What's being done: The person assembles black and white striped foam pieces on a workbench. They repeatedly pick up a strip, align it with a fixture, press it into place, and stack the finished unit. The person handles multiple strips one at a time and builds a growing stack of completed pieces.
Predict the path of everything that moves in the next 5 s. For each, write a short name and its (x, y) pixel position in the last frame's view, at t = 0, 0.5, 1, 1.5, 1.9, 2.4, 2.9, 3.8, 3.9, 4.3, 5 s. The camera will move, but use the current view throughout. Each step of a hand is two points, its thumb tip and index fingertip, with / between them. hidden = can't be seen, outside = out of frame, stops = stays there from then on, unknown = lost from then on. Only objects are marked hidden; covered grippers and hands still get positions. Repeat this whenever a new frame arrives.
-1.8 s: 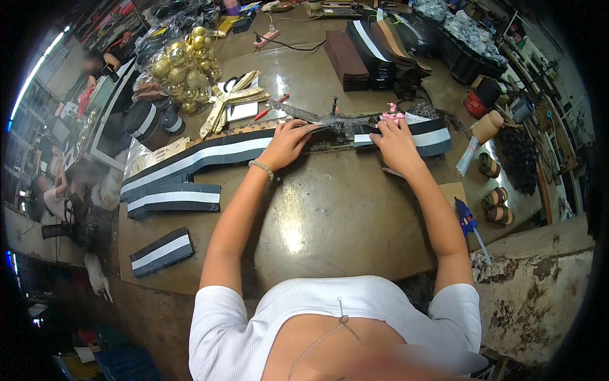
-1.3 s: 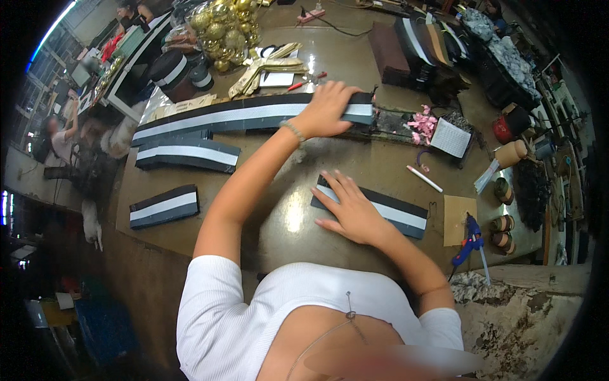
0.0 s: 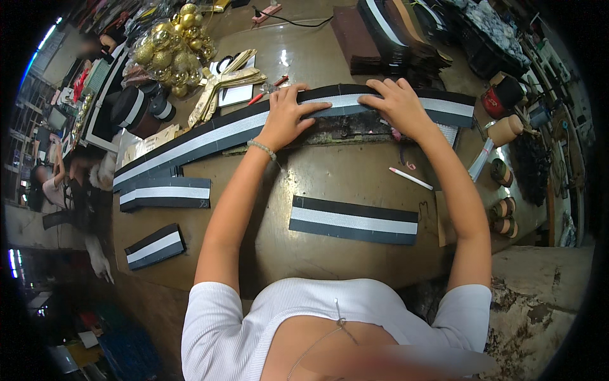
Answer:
long black and white striped strip: (259, 121) (259, 123) (258, 123) (253, 125) (241, 130) (224, 137) (216, 140) (212, 140) (214, 142) (275, 125) (256, 118)
short striped strip piece: hidden hidden hidden hidden hidden (418, 117) (420, 138) (354, 223) stops
left hand: (310, 121)/(327, 106) (312, 124)/(330, 110) (311, 124)/(329, 110) (308, 123)/(328, 111) (304, 119)/(326, 105) (299, 126)/(327, 113) (296, 131)/(321, 112) (307, 110)/(309, 78) (320, 118)/(324, 85) (380, 152)/(369, 92) (312, 115)/(333, 101)
right hand: (380, 107)/(362, 99) (383, 110)/(364, 105) (380, 114)/(361, 108) (384, 116)/(360, 109) (389, 114)/(364, 101) (378, 120)/(367, 113) (378, 136)/(371, 126) (271, 221)/(261, 189) (259, 193)/(242, 166) (328, 119)/(315, 101) (387, 104)/(359, 97)

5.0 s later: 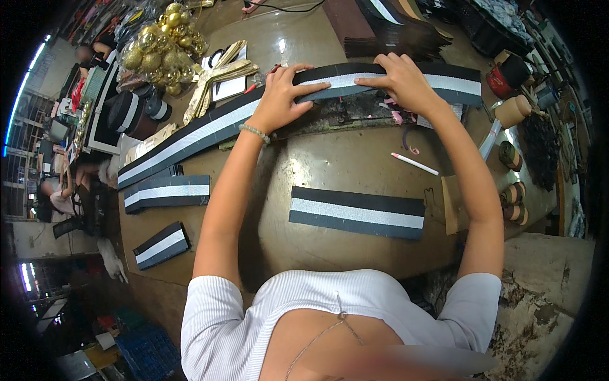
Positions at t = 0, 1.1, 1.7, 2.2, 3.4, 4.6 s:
long black and white striped strip: (249, 110) (248, 116) (241, 119) (217, 131) (205, 137) (240, 112)
short striped strip piece: hidden hidden hidden (420, 91) (438, 125) (354, 214)
left hand: (307, 103)/(328, 87) (314, 111)/(327, 97) (313, 108)/(325, 98) (312, 105)/(321, 95) (307, 115)/(318, 98) (307, 101)/(315, 79)
right hand: (386, 86)/(355, 81) (384, 99)/(354, 92) (384, 97)/(353, 94) (389, 95)/(362, 86) (393, 127)/(378, 113) (383, 86)/(357, 71)

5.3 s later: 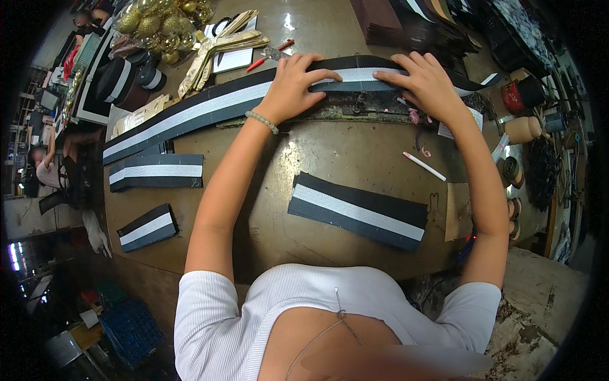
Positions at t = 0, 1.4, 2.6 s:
long black and white striped strip: (252, 93) (243, 96) (217, 107)
right hand: (406, 88)/(377, 72) (412, 91)/(376, 71) (397, 106)/(385, 91)

